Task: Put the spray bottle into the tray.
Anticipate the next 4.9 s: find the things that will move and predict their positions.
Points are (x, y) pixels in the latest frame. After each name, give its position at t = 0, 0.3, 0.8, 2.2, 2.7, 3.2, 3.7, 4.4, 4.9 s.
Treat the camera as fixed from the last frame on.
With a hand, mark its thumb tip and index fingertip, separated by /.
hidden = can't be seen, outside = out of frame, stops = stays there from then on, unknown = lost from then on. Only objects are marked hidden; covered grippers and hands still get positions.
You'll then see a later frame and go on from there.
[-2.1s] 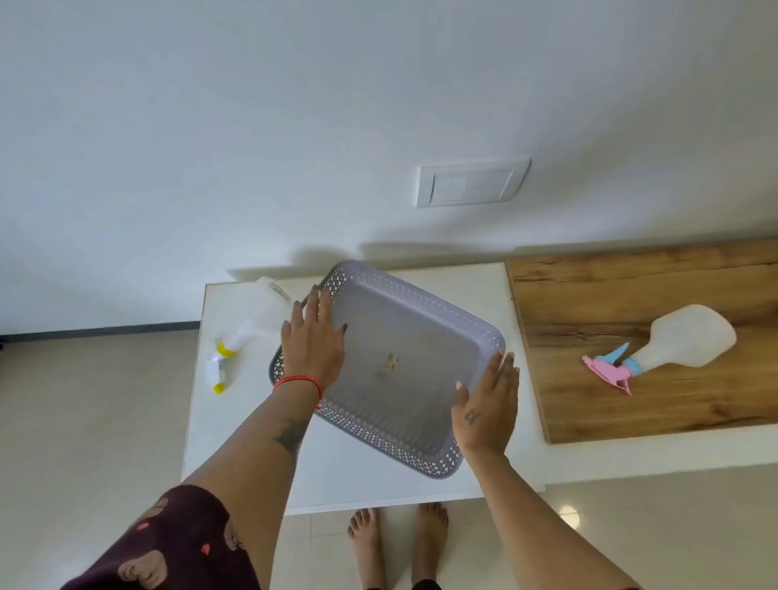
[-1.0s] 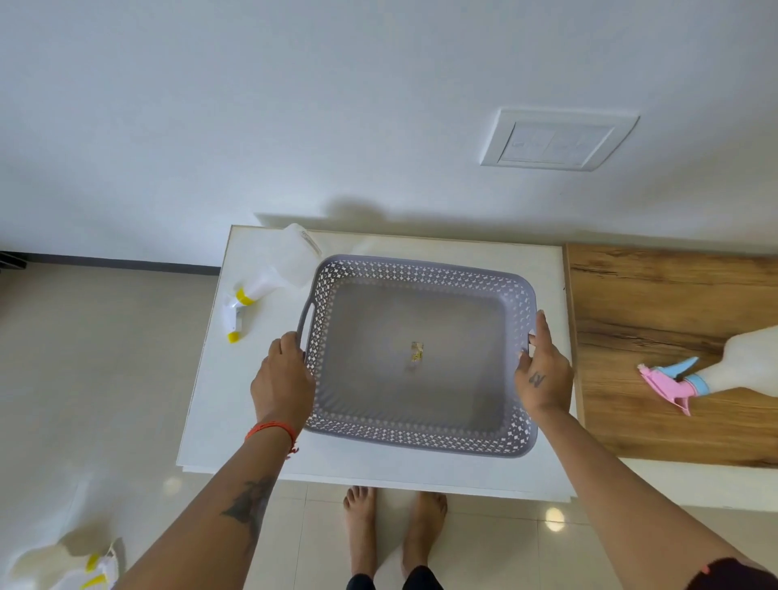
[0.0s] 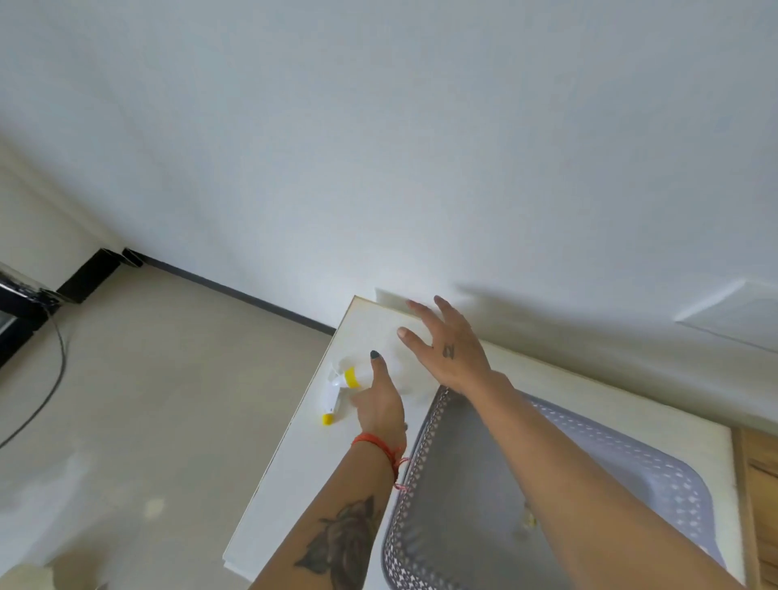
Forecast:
white spray bottle with yellow nozzle and collar: (383, 356) (377, 364) (466, 337) (478, 416) (467, 408) stops
spray bottle with pink head and blue trigger: outside outside outside outside outside outside outside outside (586, 484)
left hand: (374, 351)/(364, 384) (376, 339)/(382, 365) (500, 364)/(463, 312) (469, 450)/(476, 396) (559, 557)/(534, 519) outside outside outside/(720, 549) (546, 515)/(536, 464)
right hand: (401, 332)/(408, 304) (391, 338)/(395, 321) (509, 335)/(508, 299) (463, 424)/(503, 409) (666, 556)/(686, 503) outside outside outside (572, 476)/(593, 454)

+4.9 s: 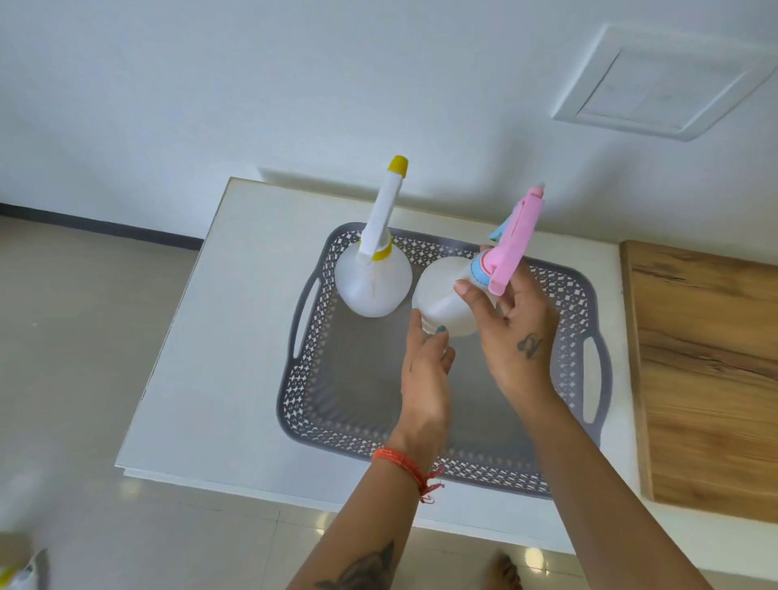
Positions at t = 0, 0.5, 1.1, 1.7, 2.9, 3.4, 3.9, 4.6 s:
spray bottle with pink head and blue trigger: (468, 282) (464, 281) (442, 273) stops
left hand: (442, 334)/(433, 294) (440, 333)/(432, 294) (645, 469)/(629, 425) outside outside outside outside outside
right hand: (459, 285)/(477, 259) (449, 279)/(466, 254) (729, 481)/(766, 431) outside outside outside outside outside

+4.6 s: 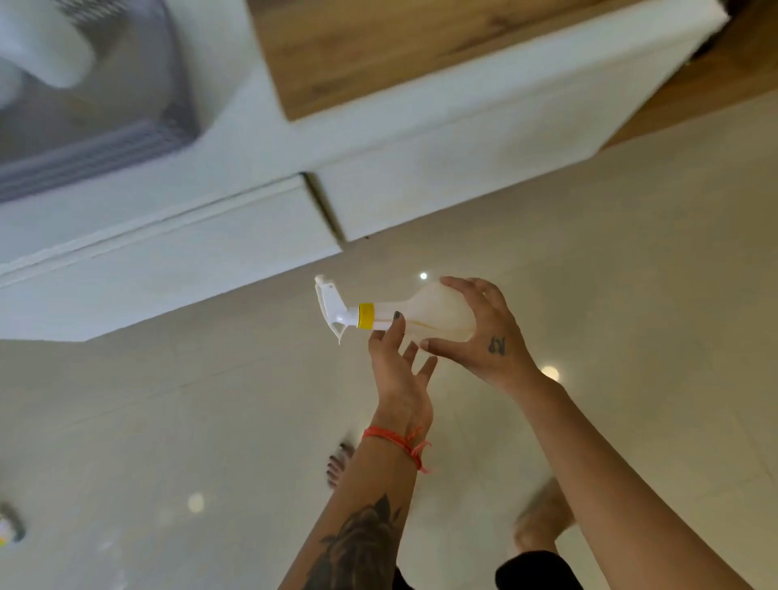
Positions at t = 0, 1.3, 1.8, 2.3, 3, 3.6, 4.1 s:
spray bottle with all-white head and yellow collar: (411, 315) outside outside outside outside stops
left hand: (402, 316)/(401, 313) outside outside outside/(65, 1) outside (545, 221)/(536, 188) outside
right hand: (421, 341)/(441, 277) (36, 44)/outside (96, 28)/outside (121, 35)/outside outside (611, 249)/(629, 235) outside

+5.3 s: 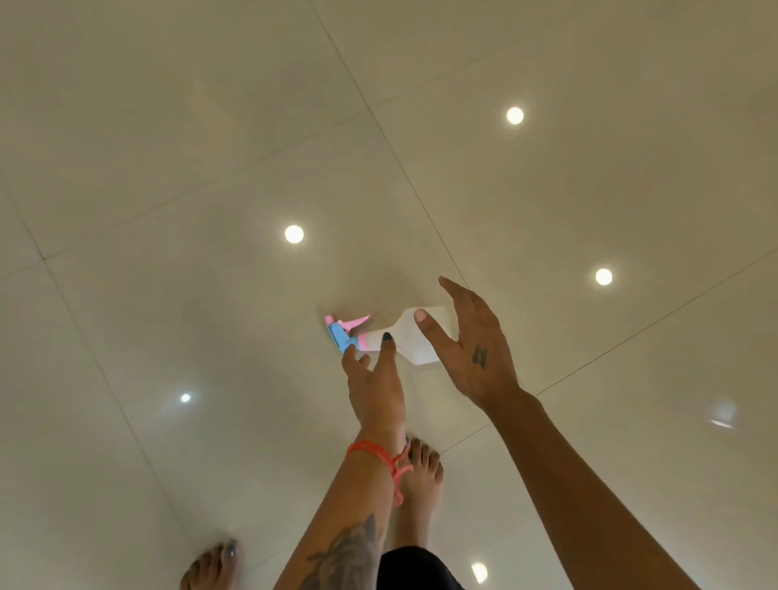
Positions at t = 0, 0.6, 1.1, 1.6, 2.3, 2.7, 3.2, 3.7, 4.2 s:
spray bottle with blue head and pink trigger: (399, 337) (394, 337) (317, 365) outside hidden hidden hidden hidden hidden
left hand: (386, 337)/(358, 342) (392, 324)/(388, 333) (311, 354)/(299, 352) outside unknown
right hand: (421, 309)/(443, 274) (403, 328)/(409, 299) (319, 363)/(335, 319) outside unknown

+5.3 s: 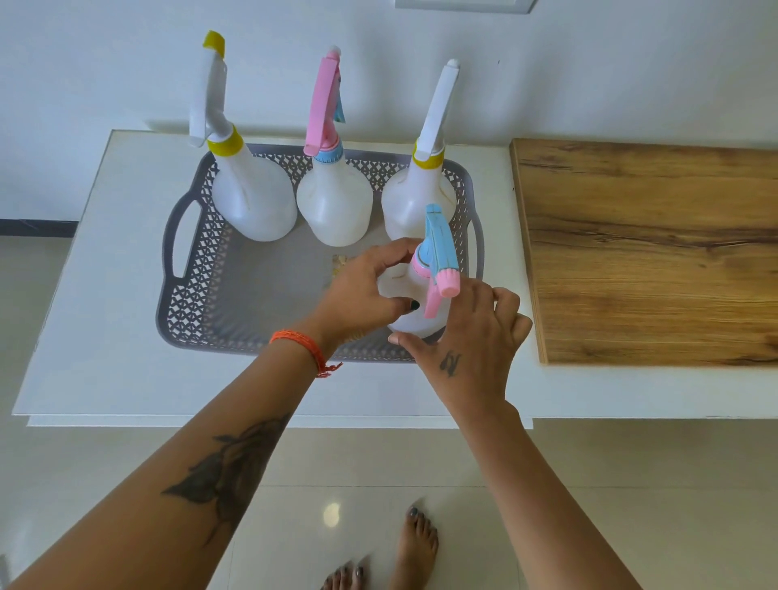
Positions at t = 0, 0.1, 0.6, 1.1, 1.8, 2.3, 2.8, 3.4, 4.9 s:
spray bottle with yellow trigger and blue nozzle: hidden hidden outside outside outside outside outside outside (1, 255)
left hand: (420, 303)/(440, 244) (418, 307)/(438, 242) (363, 317)/(338, 262) (120, 394)/(87, 342) outside outside outside outside outside/(42, 258)
right hand: (392, 326)/(453, 278) (394, 333)/(458, 277) (383, 368)/(440, 320) (142, 425)/(217, 369) outside outside outside outside outside

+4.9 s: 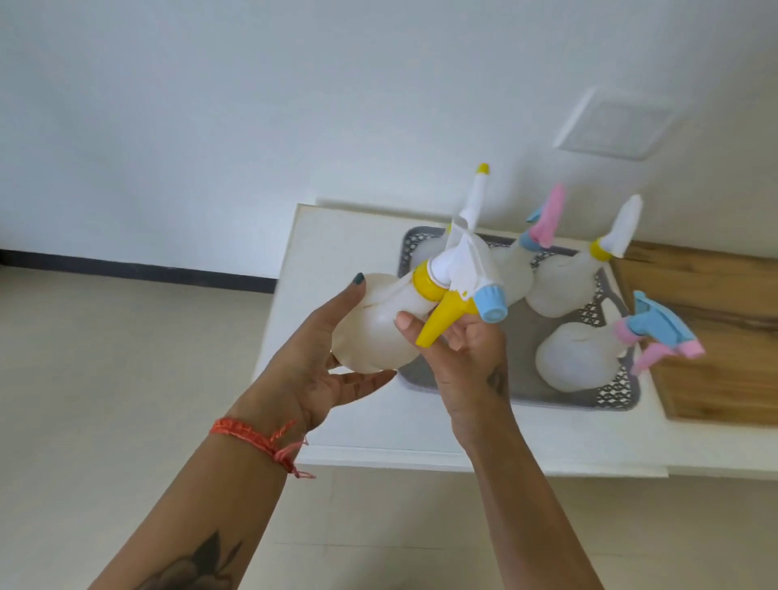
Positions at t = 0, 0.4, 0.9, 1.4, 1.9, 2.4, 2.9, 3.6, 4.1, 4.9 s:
spray bottle with yellow trigger and blue nozzle: (405, 307) (532, 321) (535, 334) (535, 334) (519, 372) hidden hidden hidden hidden hidden
left hand: (377, 284)/(380, 309) (493, 312)/(494, 321) (502, 336)/(506, 334) (494, 336)/(476, 329) (340, 392)/(318, 370) outside unknown
right hand: (407, 322)/(422, 290) (523, 329)/(536, 319) (532, 339)/(539, 323) (536, 355)/(555, 325) (489, 432)/(500, 414) outside unknown

